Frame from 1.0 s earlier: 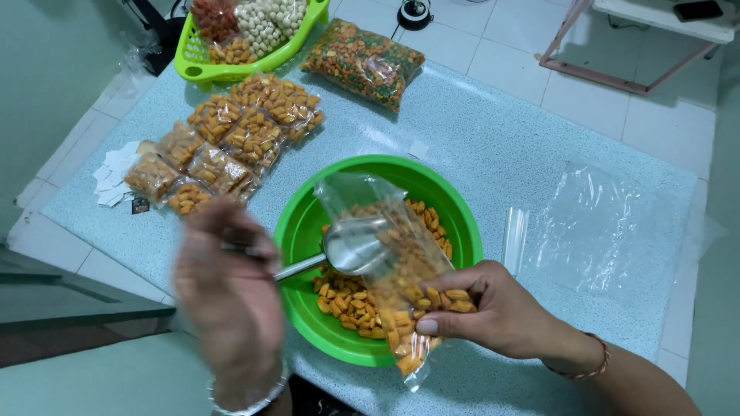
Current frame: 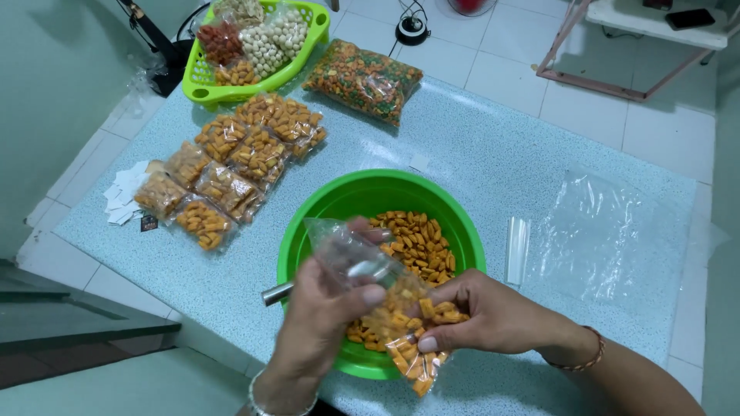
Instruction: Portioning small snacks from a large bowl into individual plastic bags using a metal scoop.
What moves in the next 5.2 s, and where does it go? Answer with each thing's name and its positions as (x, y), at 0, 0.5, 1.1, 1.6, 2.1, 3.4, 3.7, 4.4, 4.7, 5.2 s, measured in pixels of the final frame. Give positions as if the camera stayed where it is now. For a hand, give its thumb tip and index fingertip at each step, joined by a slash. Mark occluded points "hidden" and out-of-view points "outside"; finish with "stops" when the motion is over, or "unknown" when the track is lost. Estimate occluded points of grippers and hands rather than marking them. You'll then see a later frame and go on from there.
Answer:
clear plastic bag of orange snacks: (399, 306) (412, 310) (418, 289) (414, 289) (423, 283) (431, 247) (426, 253) (415, 264) (413, 267) (412, 294)
left hand: (368, 280)/(353, 234) (330, 259)/(321, 194) (347, 253)/(346, 241) (313, 237)/(307, 223) (281, 227)/(278, 215) (424, 299)/(416, 264) (419, 295)/(404, 265) (405, 281)/(410, 250) (399, 281)/(404, 250) (374, 287)/(391, 294)
right hand: (419, 350)/(412, 348) (438, 349)/(437, 352) (442, 328)/(422, 318) (443, 331)/(419, 308) (448, 320)/(426, 303) (434, 288)/(423, 235) (431, 287)/(410, 249) (426, 291)/(406, 246) (429, 287)/(414, 255) (449, 280)/(431, 286)

